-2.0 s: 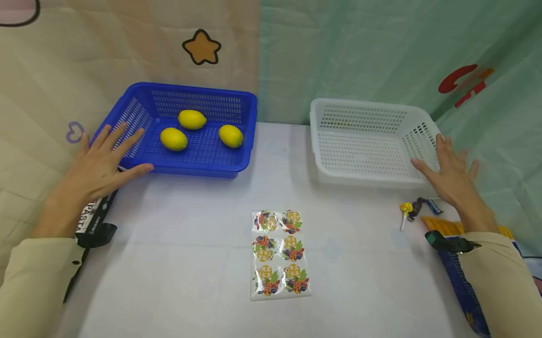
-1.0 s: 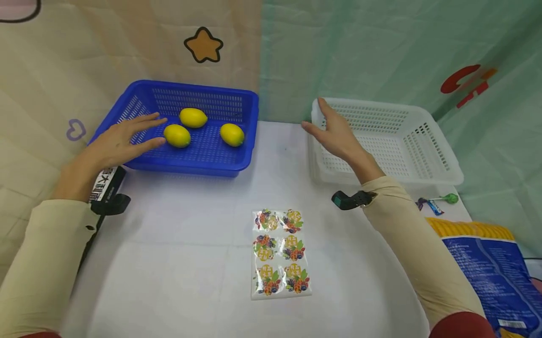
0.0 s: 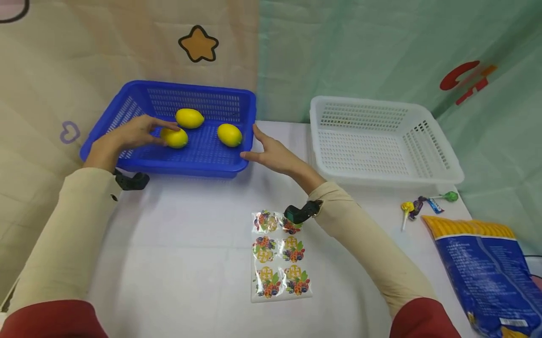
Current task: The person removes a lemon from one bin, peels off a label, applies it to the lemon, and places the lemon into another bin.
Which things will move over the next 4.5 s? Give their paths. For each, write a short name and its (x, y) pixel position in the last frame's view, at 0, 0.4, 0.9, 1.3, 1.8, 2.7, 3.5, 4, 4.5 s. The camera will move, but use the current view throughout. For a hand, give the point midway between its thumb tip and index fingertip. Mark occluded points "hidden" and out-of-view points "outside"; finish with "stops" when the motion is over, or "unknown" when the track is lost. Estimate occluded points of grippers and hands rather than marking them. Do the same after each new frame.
yellow lemon: (174, 137) (178, 138) (177, 134) (178, 125) (204, 121) (273, 145) (282, 176) (280, 184) (279, 185)
left hand: (168, 136) (174, 135) (172, 131) (174, 121) (198, 119) (267, 143) (278, 174) (276, 182) (276, 184)

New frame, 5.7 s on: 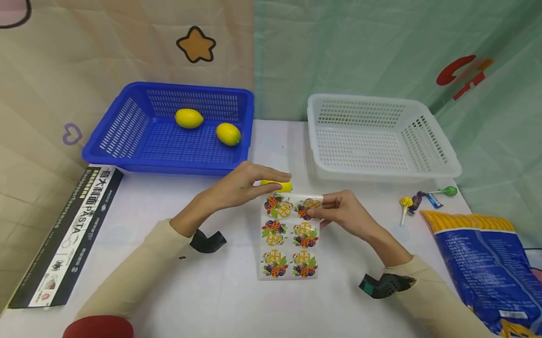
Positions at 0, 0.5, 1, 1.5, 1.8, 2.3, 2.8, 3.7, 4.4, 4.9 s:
yellow lemon: (279, 186) (279, 186) (279, 186) (279, 186) (279, 186) (279, 186) (274, 189) (279, 191) (279, 194) (284, 196)
sheet of fruit stickers: (290, 235) (290, 233) (290, 235) (286, 241) (285, 257) (281, 262) stops
colorful fruit sticker: (278, 206) (279, 206) (279, 205) (275, 189) (281, 186) (278, 186) (279, 188) (284, 190) (281, 194) (289, 196)
colorful fruit sticker: (308, 208) (308, 208) (308, 207) (308, 209) (301, 224) (296, 230) stops
left hand: (284, 186) (282, 195) (281, 198) (280, 193) (276, 184) (271, 182) (273, 186) (280, 182) (270, 167) (284, 201)
right hand: (305, 213) (307, 212) (307, 211) (306, 218) (301, 232) (311, 191) (267, 190) (270, 189) (273, 195) (274, 199)

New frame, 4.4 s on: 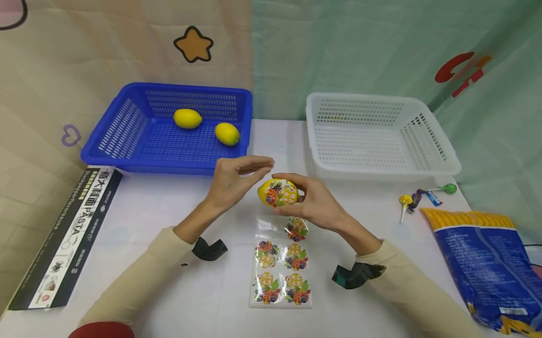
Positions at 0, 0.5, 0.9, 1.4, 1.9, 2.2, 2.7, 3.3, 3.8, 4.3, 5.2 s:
yellow lemon: (277, 192) (283, 194) (282, 195) (286, 188) (281, 183) (280, 181) (291, 169) (348, 151) (345, 159) (342, 161) (335, 161)
colorful fruit sticker: (280, 193) (288, 195) (286, 196) (290, 189) (285, 183) (285, 181) (294, 169) (353, 148) (348, 159) (345, 161) (340, 160)
left hand: (269, 166) (283, 200) (285, 200) (290, 191) (285, 185) (285, 183) (295, 171) (356, 150) (343, 160) (346, 159) (309, 129)
right hand: (272, 194) (273, 198) (277, 199) (285, 187) (343, 158) (423, 138) (452, 148) stops

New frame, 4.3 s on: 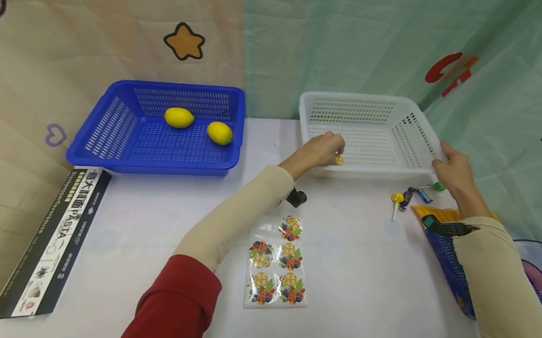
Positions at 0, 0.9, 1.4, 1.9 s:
left hand: (339, 158) (303, 128) (244, 127) unknown

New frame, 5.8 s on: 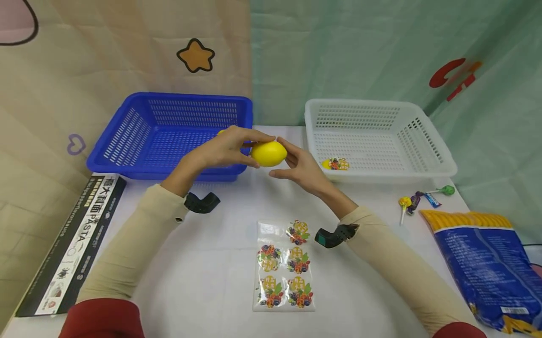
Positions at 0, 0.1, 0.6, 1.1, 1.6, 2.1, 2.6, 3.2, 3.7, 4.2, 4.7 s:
yellow lemon: (268, 153) (274, 160) (282, 180) (282, 186) (282, 186) (281, 183) (281, 180) (281, 180) (281, 180) (281, 180) (282, 187)
colorful fruit sticker: (298, 233) (298, 233) (298, 233) (298, 233) (298, 233) (298, 233) (294, 233) (291, 229) (288, 211) (284, 192) (285, 188)
left hand: (264, 154) (269, 160) (278, 180) (279, 186) (279, 185) (278, 184) (284, 192) (285, 225) (281, 211) (276, 191) (277, 185)
right hand: (271, 153) (276, 157) (280, 177) (279, 186) (282, 185) (295, 228) (296, 233) (294, 233) (302, 198) (283, 179) (276, 188)

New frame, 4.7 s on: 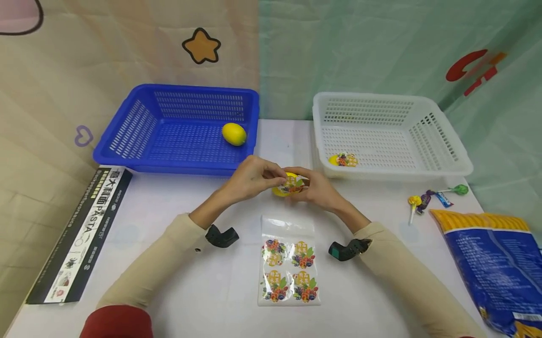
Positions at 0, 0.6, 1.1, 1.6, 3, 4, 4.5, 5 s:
yellow lemon: (288, 184) (290, 190) (288, 190) (289, 188) (294, 183) (294, 170) (307, 149) (347, 138)
colorful fruit sticker: (291, 185) (293, 189) (291, 189) (293, 188) (298, 183) (298, 170) (312, 150) (351, 136)
left hand: (283, 182) (286, 186) (289, 179) (290, 174) (295, 186) (296, 173) (313, 150) (354, 136)
right hand: (282, 184) (283, 189) (283, 188) (284, 186) (291, 182) (440, 136) unknown

